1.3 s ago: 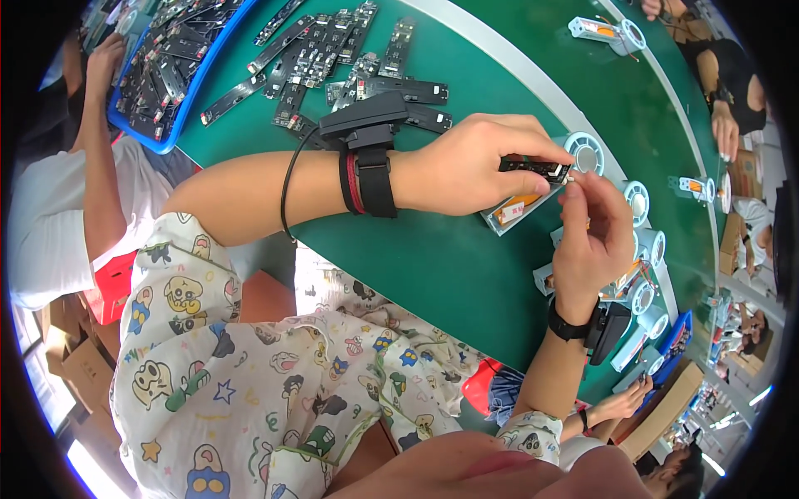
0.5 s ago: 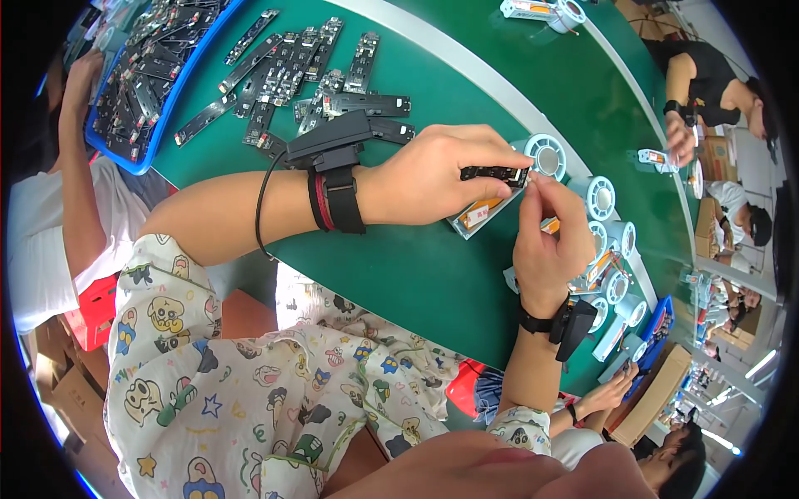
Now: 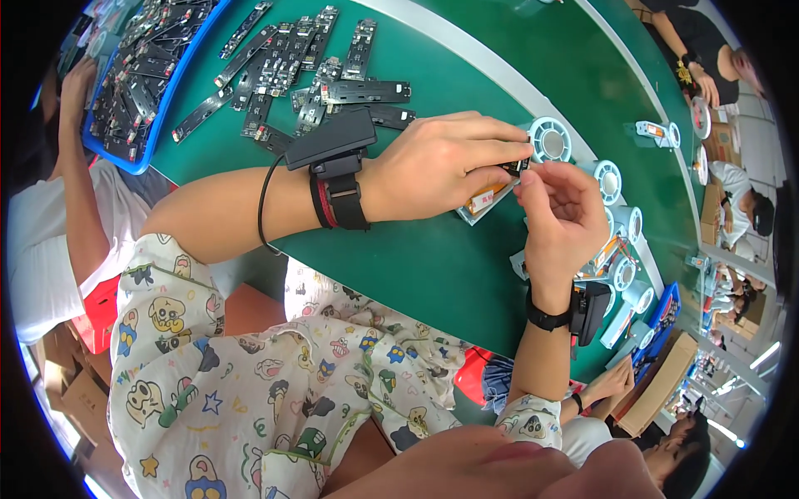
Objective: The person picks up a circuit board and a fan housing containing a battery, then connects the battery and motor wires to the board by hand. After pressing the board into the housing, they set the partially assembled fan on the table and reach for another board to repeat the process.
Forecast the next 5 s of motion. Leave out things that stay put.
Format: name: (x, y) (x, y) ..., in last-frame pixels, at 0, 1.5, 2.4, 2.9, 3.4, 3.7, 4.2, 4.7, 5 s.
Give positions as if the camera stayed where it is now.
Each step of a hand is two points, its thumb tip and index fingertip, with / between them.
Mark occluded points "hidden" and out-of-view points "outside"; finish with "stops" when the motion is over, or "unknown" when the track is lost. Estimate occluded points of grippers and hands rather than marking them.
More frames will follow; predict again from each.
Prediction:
light blue fan housing with battery: (512, 178) (503, 181) (513, 185) (516, 192) (516, 192) (516, 192) (514, 190) (510, 196) (522, 191)
black circuit board: (509, 166) (490, 159) (500, 175) (489, 152) (505, 168) (482, 184) (486, 180) (476, 187) (499, 198)
left hand: (496, 175)/(527, 149) (482, 170)/(521, 159) (475, 169)/(517, 163) (474, 168)/(517, 165) (497, 179)/(523, 156) (504, 182)/(513, 162) (501, 188)/(504, 164) (506, 171)/(506, 156) (500, 171)/(500, 162)
right hand: (525, 175)/(545, 159) (520, 172)/(532, 165) (516, 177)/(531, 170) (513, 177)/(526, 168) (516, 179)/(519, 172) (529, 174)/(533, 164) (537, 173)/(537, 166) (522, 181)/(522, 169) (523, 173)/(522, 161)

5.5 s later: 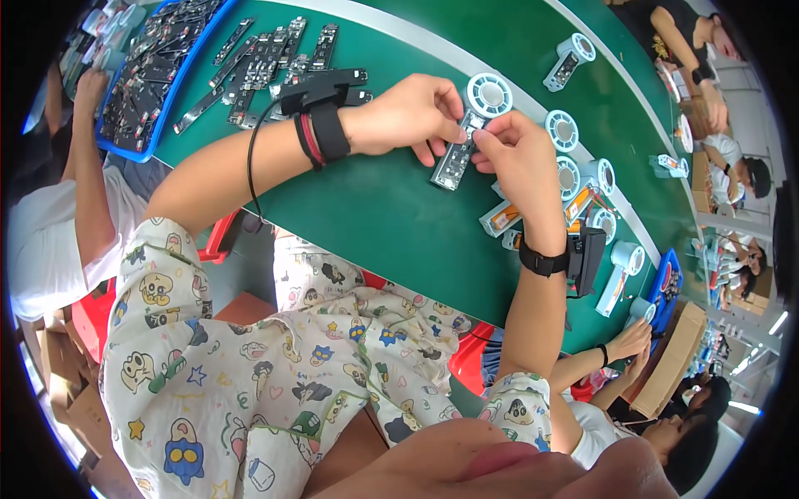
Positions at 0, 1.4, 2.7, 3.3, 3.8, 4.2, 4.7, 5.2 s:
light blue fan housing with battery: (468, 135) outside outside hidden hidden hidden hidden hidden
black circuit board: (457, 156) (483, 26) (483, 26) hidden hidden hidden hidden hidden
light blue fan housing with battery: (558, 137) hidden (459, 113) stops
black circuit board: (343, 77) (324, 83) (426, 84) (441, 88) (442, 89) (446, 93) (446, 107) (449, 103)
left hand: (466, 134)/(458, 124) (480, 202)/(481, 197) (450, 108)/(461, 91) (458, 97)/(472, 89) (462, 97)/(475, 91) (463, 101)/(475, 92) (461, 114)/(470, 116) (461, 114)/(471, 111)
right hand: (478, 132)/(484, 135) (377, 91)/(376, 72) (481, 107)/(501, 81) (475, 105)/(481, 101) (477, 106)/(484, 101) (477, 108)/(483, 103) (473, 124)/(485, 115) (476, 121)/(491, 112)

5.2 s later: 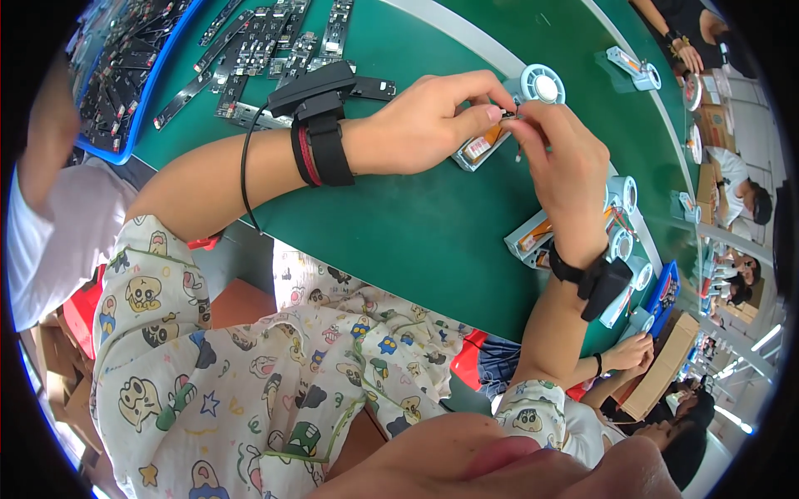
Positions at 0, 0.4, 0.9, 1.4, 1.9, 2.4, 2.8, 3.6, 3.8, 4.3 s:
black circuit board: (497, 112) (489, 93) (490, 97) (490, 117) (481, 116) (482, 97) (483, 95) (478, 108) (482, 116) (483, 98)
left hand: (494, 116)/(503, 112) (497, 103)/(504, 87) (498, 107)/(513, 90) (503, 131)/(518, 116) (504, 126)/(518, 107) (493, 109)/(514, 89) (494, 108)/(519, 88) (494, 126)/(519, 106) (488, 131)/(515, 110) (494, 111)/(514, 87)
right hand: (510, 125)/(528, 118) (511, 157)/(531, 156) (526, 128)/(529, 124) (542, 117)/(545, 110) (523, 131)/(524, 117) (537, 112)/(537, 98) (531, 110)/(527, 97) (522, 118)/(528, 108) (516, 122)/(537, 100) (552, 137)/(562, 121)

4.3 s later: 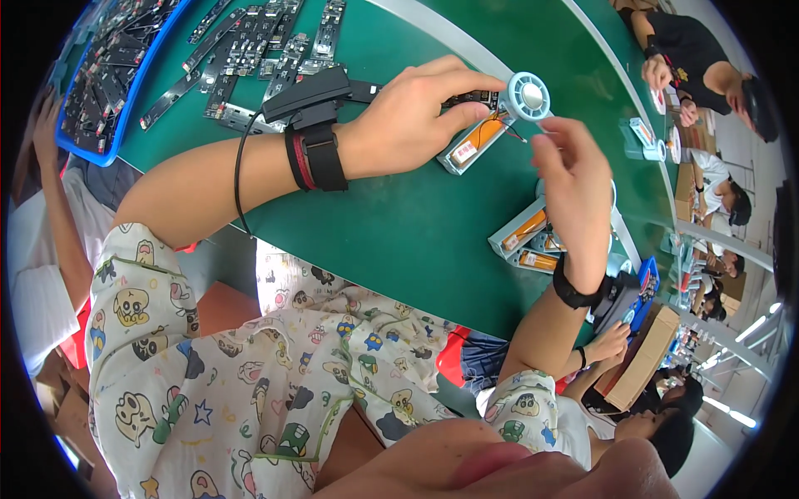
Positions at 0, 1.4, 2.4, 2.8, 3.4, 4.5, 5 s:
black circuit board: (468, 100) (471, 108) (479, 118) (479, 133) (474, 111) (471, 123) (474, 123)
left hand: (479, 113)/(499, 89) (479, 118)/(499, 99) (473, 127)/(503, 111) (468, 136)/(503, 121) (479, 127)/(499, 107) (481, 130)/(489, 112) (480, 129)/(484, 116)
right hand: (534, 137)/(544, 122) (512, 119)/(508, 112) (508, 125)/(512, 115) (500, 131)/(511, 126) (514, 132)/(521, 120) (503, 126)/(508, 122) (502, 145)/(503, 136)

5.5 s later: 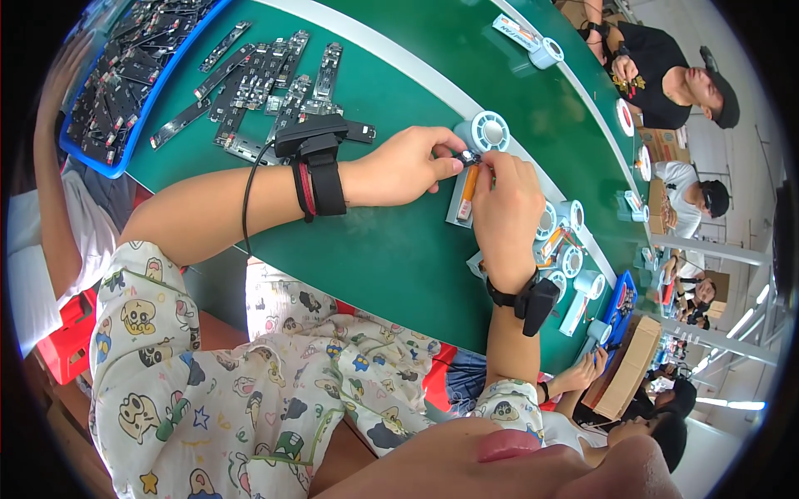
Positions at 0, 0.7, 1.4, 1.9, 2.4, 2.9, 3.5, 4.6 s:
light blue fan housing with battery: (473, 175) (475, 175) (490, 167) (471, 160) (475, 162) (518, 81) (521, 63) (475, 36)
black circuit board: (457, 158) (460, 154) (472, 186) (449, 179) (453, 184) (507, 84) (511, 63) (471, 42)
black circuit board: (355, 131) (355, 131) (355, 131) (355, 131) (355, 131) (355, 131) (355, 131) (337, 124)
left hand: (459, 165)/(463, 155) (464, 161)/(464, 153) (455, 161)/(456, 157) (433, 151)/(437, 138) (436, 163)/(438, 144) (487, 78)/(490, 65) (470, 76)/(495, 54) (504, 221)/(517, 202)
right hand: (486, 168)/(488, 160) (484, 162)/(490, 154) (472, 180)/(492, 125) (459, 159)/(463, 142) (456, 159)/(464, 147) (446, 203)/(467, 178) (505, 208)/(515, 163) (356, 142)/(358, 117)

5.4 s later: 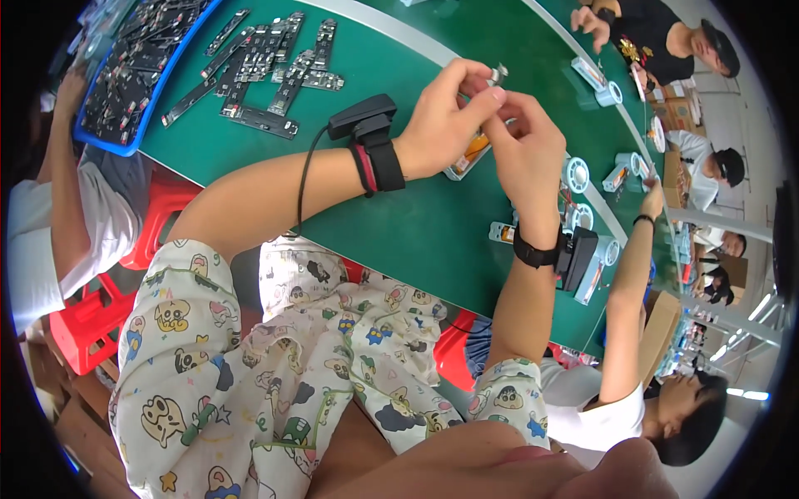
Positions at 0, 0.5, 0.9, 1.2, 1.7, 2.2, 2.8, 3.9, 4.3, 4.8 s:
black circuit board: (492, 85) (472, 76) (482, 81) (497, 102) (500, 109) (505, 108) (505, 110) (493, 105) (496, 109) (499, 117)
left hand: (494, 93)/(488, 82) (467, 51)/(461, 44) (469, 75)/(474, 67) (481, 105)/(491, 96) (485, 113)/(492, 101) (490, 110)/(494, 101) (494, 111)/(494, 102) (490, 107)/(497, 95) (493, 115)/(502, 102) (492, 122)/(505, 109)
right hand: (491, 113)/(495, 100) (470, 125)/(473, 106) (480, 110)/(485, 104) (496, 111)/(501, 103) (494, 115)/(499, 111) (498, 111)/(496, 112) (501, 113)/(509, 112) (501, 168)/(511, 159) (524, 128)/(524, 116) (513, 124)/(516, 113)

